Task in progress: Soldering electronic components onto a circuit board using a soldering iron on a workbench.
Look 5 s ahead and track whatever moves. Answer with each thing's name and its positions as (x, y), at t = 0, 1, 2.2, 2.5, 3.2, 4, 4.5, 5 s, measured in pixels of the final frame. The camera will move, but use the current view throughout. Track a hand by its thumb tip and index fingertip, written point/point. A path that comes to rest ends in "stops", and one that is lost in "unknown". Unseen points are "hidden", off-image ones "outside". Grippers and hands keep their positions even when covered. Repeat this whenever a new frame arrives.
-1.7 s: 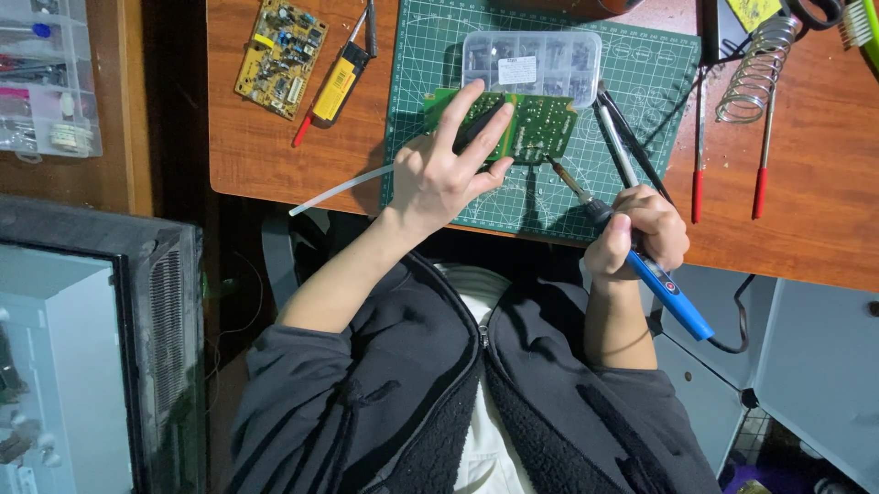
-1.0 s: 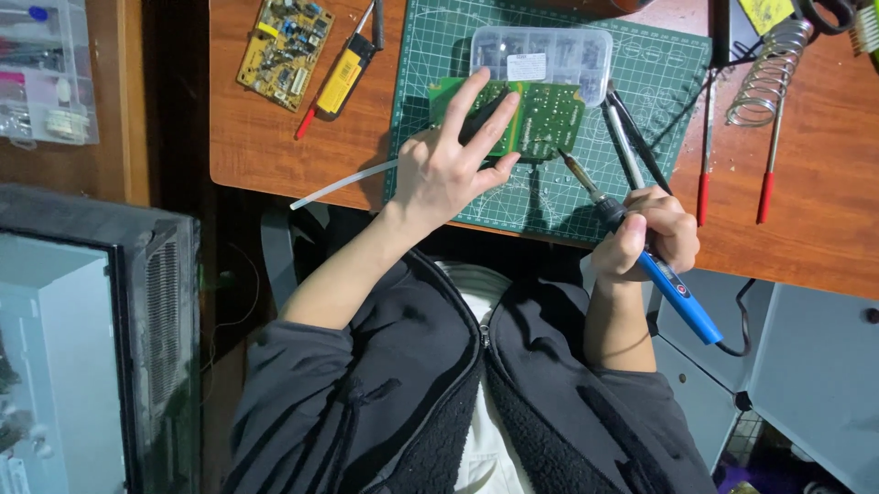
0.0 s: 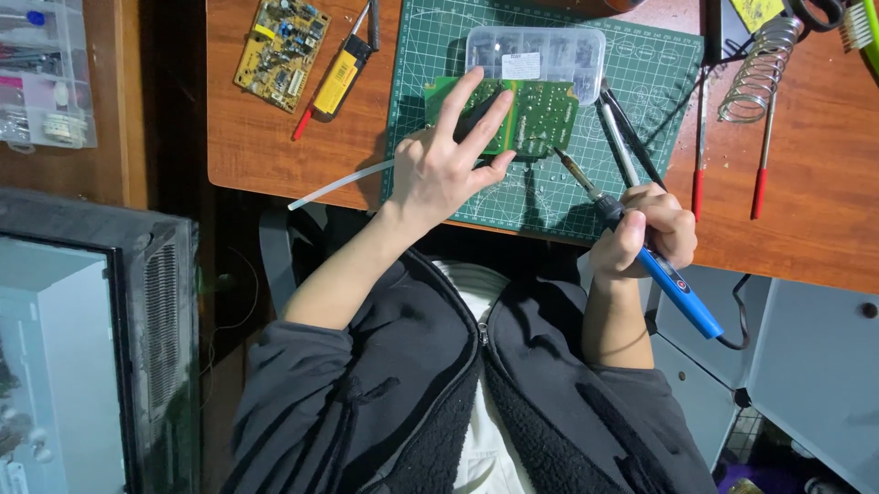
right hand: (638, 210)/(637, 226) (637, 210)/(636, 223) (635, 212)/(633, 225) (638, 213)/(636, 226) (638, 213)/(637, 227) (637, 211)/(635, 224) (625, 211)/(623, 226) (620, 219)/(621, 230)

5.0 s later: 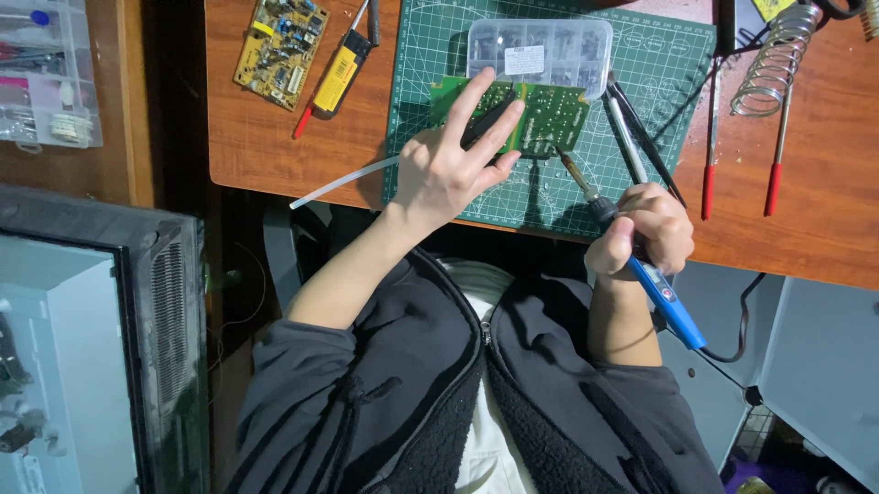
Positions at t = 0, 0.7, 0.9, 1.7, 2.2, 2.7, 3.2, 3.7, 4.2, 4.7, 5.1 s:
blue soldering iron: (632, 254) (623, 257) (628, 259) (652, 242) (642, 240) (645, 242) (647, 239) (641, 242) (646, 248) (650, 247) (643, 244)
right hand: (625, 218)/(627, 228) (614, 220)/(616, 231) (625, 224)/(622, 234) (635, 216)/(636, 208) (637, 194)/(629, 217) (646, 203)/(631, 212) (646, 199)/(631, 212) (640, 197)/(630, 218) (648, 208)/(635, 216) (651, 212)/(633, 210) (632, 205)/(623, 203)

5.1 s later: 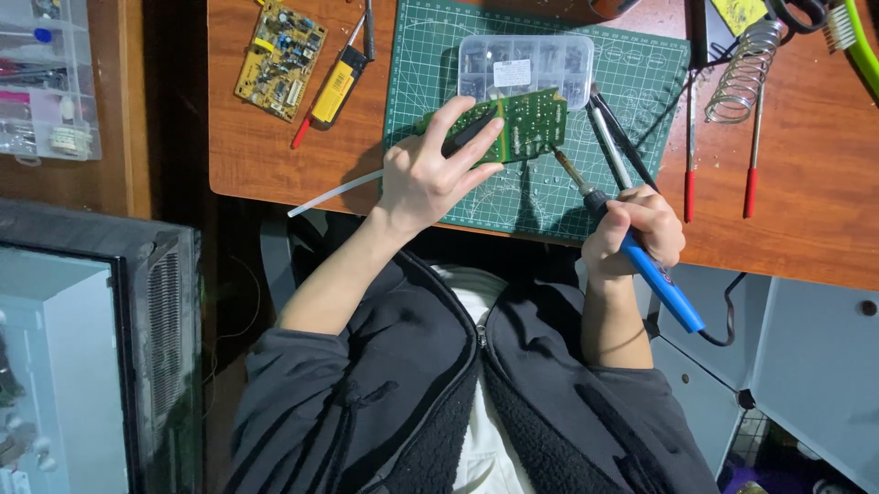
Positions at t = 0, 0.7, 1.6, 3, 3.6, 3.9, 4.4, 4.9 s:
right hand: (617, 207)/(609, 206) (618, 208)/(610, 206) (639, 209)/(637, 223) (623, 214)/(624, 225) (621, 216)/(620, 225) (622, 216)/(622, 227) (625, 215)/(623, 227) (628, 217)/(629, 229)

